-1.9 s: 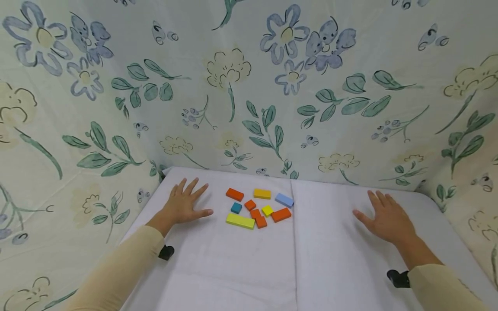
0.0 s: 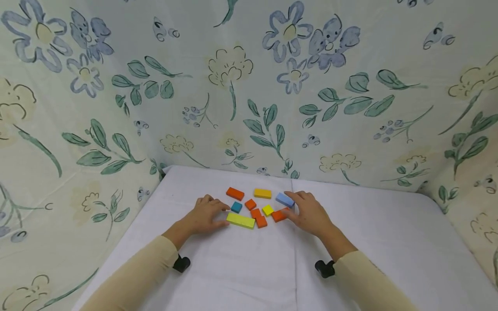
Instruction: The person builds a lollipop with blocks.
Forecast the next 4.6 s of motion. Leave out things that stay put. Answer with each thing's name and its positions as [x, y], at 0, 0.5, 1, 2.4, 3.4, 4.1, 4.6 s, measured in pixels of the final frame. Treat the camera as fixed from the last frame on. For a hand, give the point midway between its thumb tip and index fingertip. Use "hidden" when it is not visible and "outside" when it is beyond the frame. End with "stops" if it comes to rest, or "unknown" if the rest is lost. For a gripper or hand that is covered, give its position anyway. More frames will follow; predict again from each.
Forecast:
long yellow block: [241, 220] [241, 220] [242, 221] [250, 241] [268, 250] stops
left hand: [233, 218] [235, 219] [235, 219] [255, 242] [276, 250] stops
right hand: [288, 204] [273, 211] [272, 210] [272, 209] [273, 208] [272, 211] [275, 214]

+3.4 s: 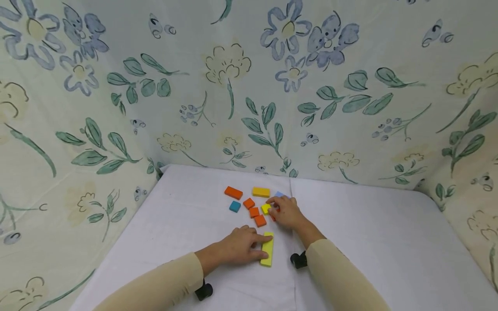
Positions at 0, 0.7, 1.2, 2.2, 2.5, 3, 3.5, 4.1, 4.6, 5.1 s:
small yellow square block: [265, 208] [266, 207] [270, 208] [270, 228] stops
right hand: [271, 207] [270, 210] [274, 213] [275, 230] [276, 229] [276, 229] [278, 227] [290, 210] [290, 215] [289, 219]

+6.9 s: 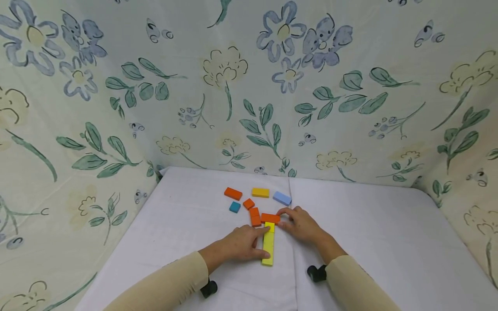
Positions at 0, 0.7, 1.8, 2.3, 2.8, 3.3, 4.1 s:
small orange square block: [254, 213] [254, 213] [253, 212] [258, 207] [265, 208] stops
right hand: [281, 222] [281, 222] [258, 212] [262, 206] [269, 210] [271, 210] [262, 204]

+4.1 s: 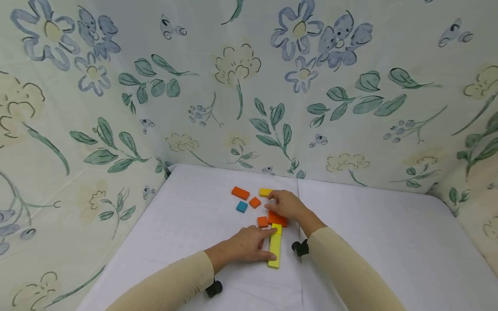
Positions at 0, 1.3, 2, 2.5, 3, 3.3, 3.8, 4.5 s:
small orange square block: [254, 202] [271, 198] [286, 209] [285, 211] stops
right hand: [270, 205] [276, 202] [292, 213] [292, 213] [291, 213] [290, 213] [291, 213] [293, 198]

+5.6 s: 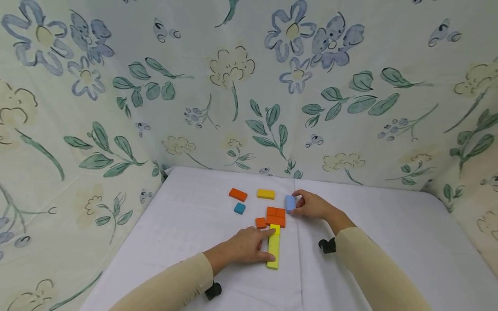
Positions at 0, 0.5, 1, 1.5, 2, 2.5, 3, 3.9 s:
orange rectangular block: [238, 194] [238, 194] [238, 194] [238, 194] [238, 194] [239, 194] [239, 194] [255, 202]
left hand: [280, 247] [281, 247] [281, 247] [280, 247] [275, 231] [244, 196] [240, 196] [258, 205]

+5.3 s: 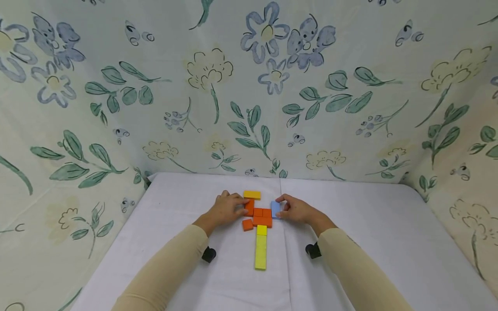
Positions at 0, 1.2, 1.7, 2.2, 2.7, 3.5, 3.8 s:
small orange square block: [247, 225] [247, 224] [247, 225] [249, 221] [263, 204] [267, 205] [267, 205]
left hand: [252, 208] [250, 227] [250, 228] [251, 225] [265, 206] [269, 206] [269, 208]

